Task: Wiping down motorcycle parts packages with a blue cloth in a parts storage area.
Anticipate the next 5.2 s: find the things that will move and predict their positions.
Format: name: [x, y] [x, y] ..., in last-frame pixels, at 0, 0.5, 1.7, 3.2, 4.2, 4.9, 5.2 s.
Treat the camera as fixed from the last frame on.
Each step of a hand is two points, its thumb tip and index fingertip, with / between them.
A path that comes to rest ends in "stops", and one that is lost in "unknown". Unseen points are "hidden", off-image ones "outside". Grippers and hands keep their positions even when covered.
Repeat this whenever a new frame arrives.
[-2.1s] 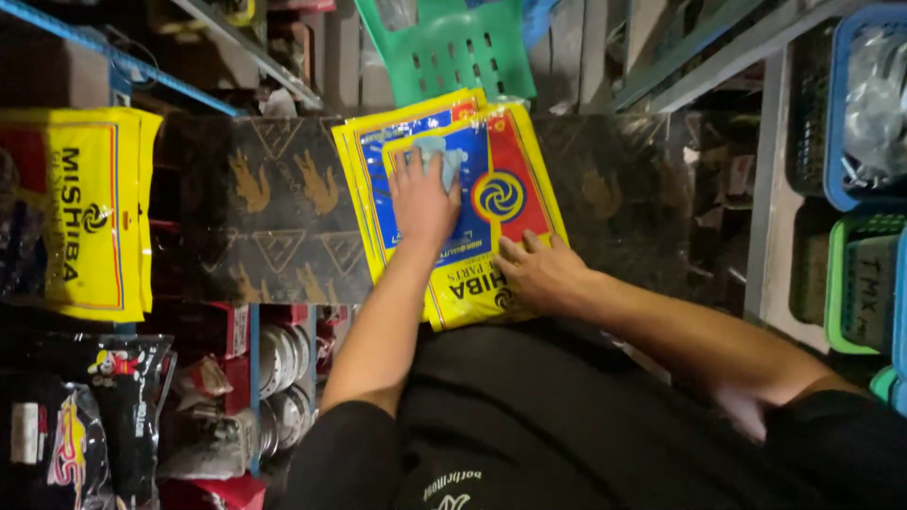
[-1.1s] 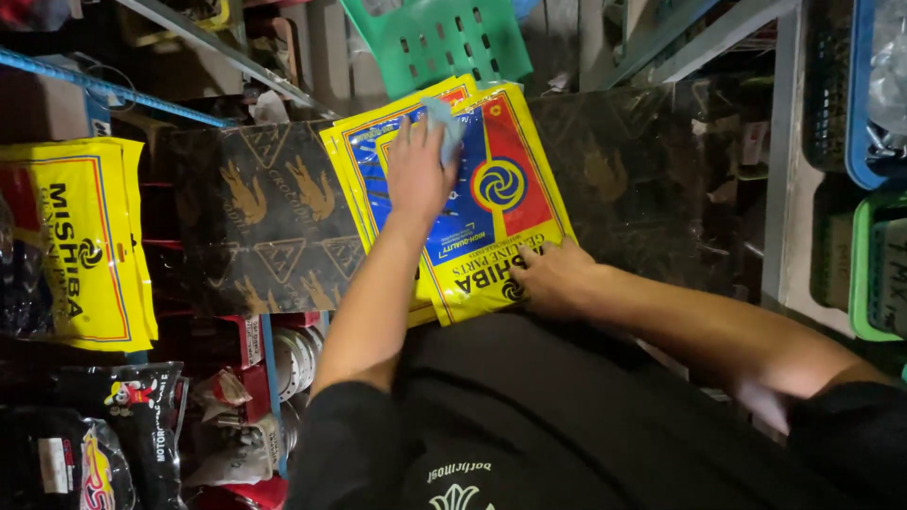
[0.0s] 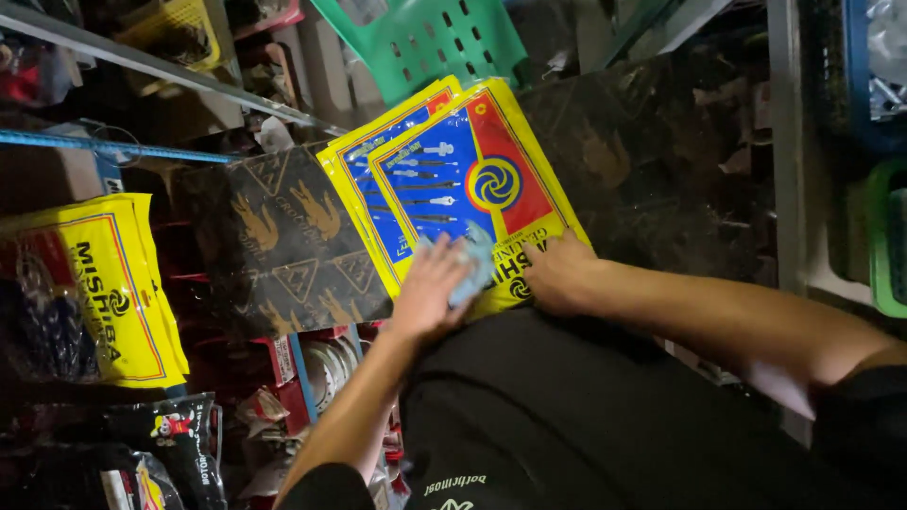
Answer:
light blue cloth: [472, 265] [423, 150] [432, 152] [478, 182] [445, 151] [544, 170] [444, 135]
left hand: [471, 296]/[474, 261] [442, 169]/[421, 147] [459, 177]/[427, 142] [476, 225]/[474, 183] [446, 169]/[446, 147] [542, 191]/[548, 171] [449, 157]/[443, 132]
right hand: [543, 291]/[546, 272] [544, 292]/[545, 275] [538, 294]/[533, 275] [526, 288]/[519, 271] stops

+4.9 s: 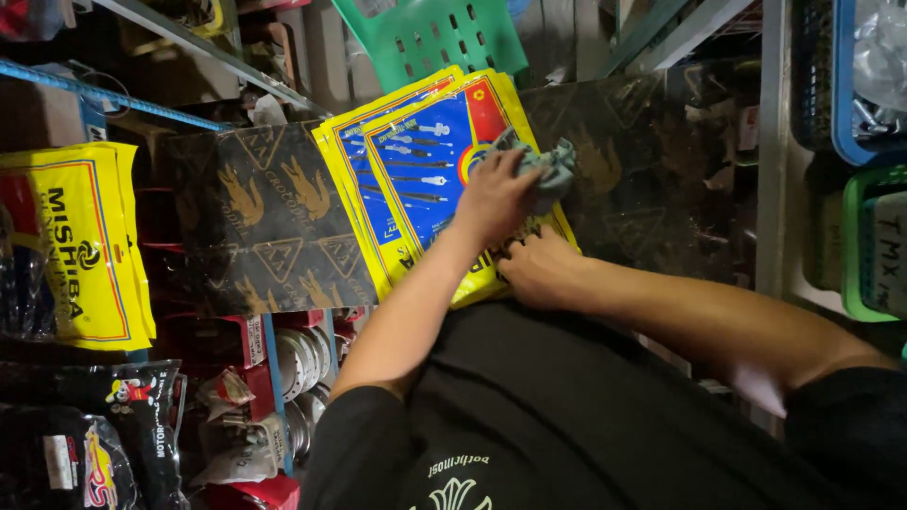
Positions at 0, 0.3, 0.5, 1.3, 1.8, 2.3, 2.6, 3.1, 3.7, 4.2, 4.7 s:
light blue cloth: [541, 167] [447, 123] [454, 131] [473, 219] [452, 195] [421, 166] [481, 197] [424, 129] [456, 133] [424, 123] [448, 180]
left hand: [537, 188]/[545, 169] [449, 145]/[445, 120] [459, 160]/[458, 137] [477, 259]/[473, 221] [461, 235]/[442, 196] [433, 195]/[409, 169] [487, 235]/[466, 199] [438, 146]/[406, 125] [464, 177]/[450, 138] [442, 146]/[414, 122] [447, 226]/[440, 188]
right hand: [519, 277]/[515, 267] [518, 279]/[512, 261] [517, 282]/[499, 252] [523, 269]/[506, 245] [521, 266]/[505, 241] [525, 264]/[506, 238] [522, 265]/[508, 244] [517, 265]/[507, 240] [519, 276]/[508, 245] [519, 278]/[505, 245] [518, 282]/[509, 256]

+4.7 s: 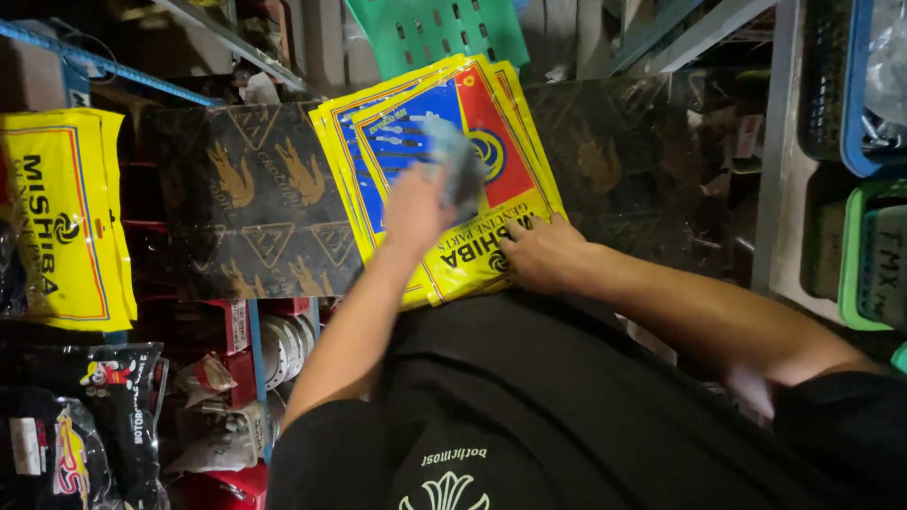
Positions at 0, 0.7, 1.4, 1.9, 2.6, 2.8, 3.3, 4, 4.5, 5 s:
light blue cloth: [453, 163] [467, 234] [525, 185] [414, 117] [508, 136] [443, 116] [438, 128] [503, 154] [424, 138] [433, 152]
left hand: [450, 209]/[445, 170] [453, 263]/[456, 231] [513, 220]/[517, 182] [427, 137]/[408, 120] [496, 172]/[497, 134] [451, 146]/[431, 116] [452, 155]/[430, 135] [506, 191]/[493, 152] [440, 164]/[415, 138] [450, 182]/[423, 155]
right hand: [518, 270]/[510, 244] [518, 271]/[522, 253] [520, 269]/[530, 267] [521, 273]/[526, 259] [518, 275]/[529, 263] [514, 279]/[530, 263] [521, 275]/[530, 261] [522, 259]/[525, 256] stops

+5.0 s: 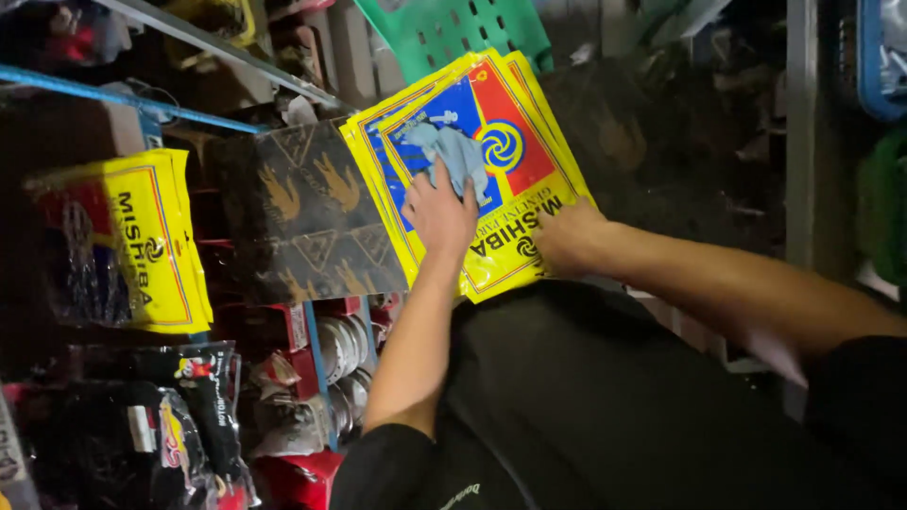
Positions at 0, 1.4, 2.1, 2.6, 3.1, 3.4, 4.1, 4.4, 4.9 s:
light blue cloth: [451, 156] [498, 145] [441, 127] [512, 201] [462, 168] [506, 188] [498, 194] [442, 174] [454, 175]
left hand: [471, 183]/[442, 161] [512, 177]/[488, 150] [459, 154]/[431, 130] [525, 237]/[504, 203] [480, 193]/[453, 168] [521, 219]/[499, 190] [515, 221]/[491, 194] [465, 201]/[433, 178] [471, 200]/[445, 176]
right hand: [550, 254]/[554, 244] [541, 257]/[544, 237] [537, 272]/[548, 256] [539, 274]/[540, 243] [543, 262]/[533, 235] [549, 246]/[545, 228] [555, 234]/[548, 215] [557, 232]/[549, 216] [562, 216]/[561, 202]

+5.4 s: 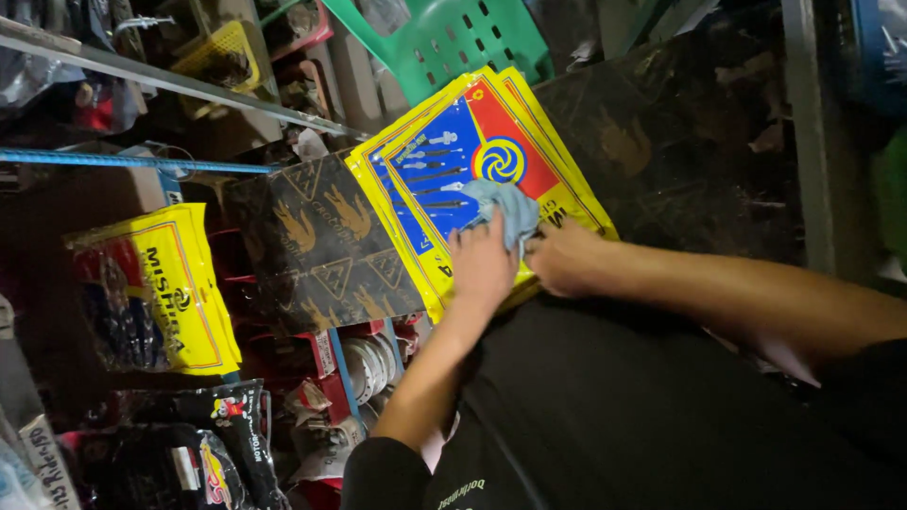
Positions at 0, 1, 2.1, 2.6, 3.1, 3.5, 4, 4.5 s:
light blue cloth: [505, 211] [422, 157] [540, 139] [464, 174] [438, 188] [436, 189] [487, 189] [494, 180]
left hand: [516, 245]/[496, 210] [447, 181]/[417, 161] [538, 187]/[527, 138] [479, 203]/[456, 176] [461, 213]/[434, 187] [451, 213]/[427, 192] [496, 231]/[478, 192] [505, 219]/[484, 181]
right hand: [550, 275]/[542, 262] [557, 227]/[548, 192] [550, 246]/[545, 236] [544, 265]/[525, 239] [542, 270]/[529, 248] [545, 228]/[545, 209] [545, 245]/[556, 233] [533, 273]/[543, 252]

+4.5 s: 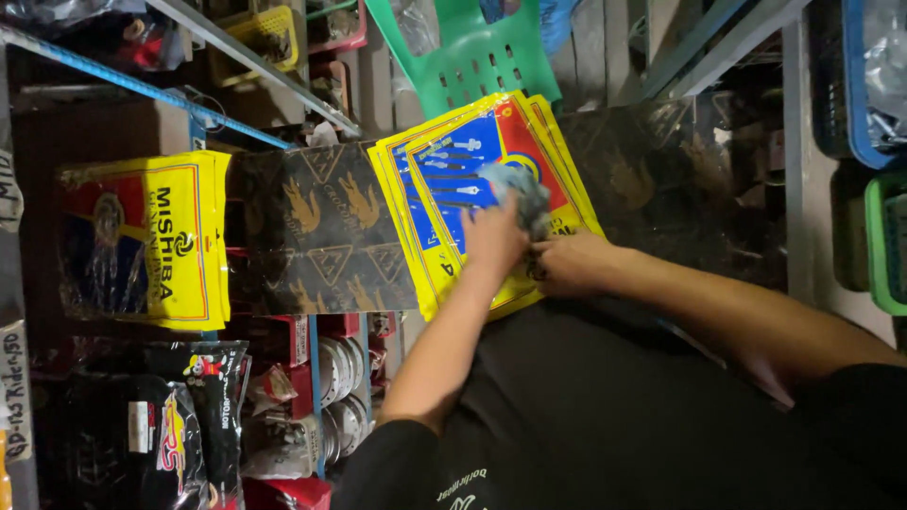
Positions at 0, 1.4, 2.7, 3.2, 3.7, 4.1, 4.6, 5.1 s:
light blue cloth: [519, 195] [514, 230] [472, 161] [453, 165] [481, 189] [414, 148] [510, 126] [448, 178]
left hand: [521, 234]/[509, 195] [510, 267]/[505, 226] [489, 194]/[468, 161] [469, 193]/[447, 168] [492, 220]/[474, 190] [431, 170]/[406, 149] [507, 170]/[503, 126] [461, 217]/[440, 181]
right hand: [541, 290]/[553, 273] [561, 260]/[572, 244] [531, 267]/[517, 241] [508, 227]/[501, 218] [508, 230]/[504, 208] [509, 232]/[503, 207] [509, 241]/[512, 221] [518, 242]/[504, 209]

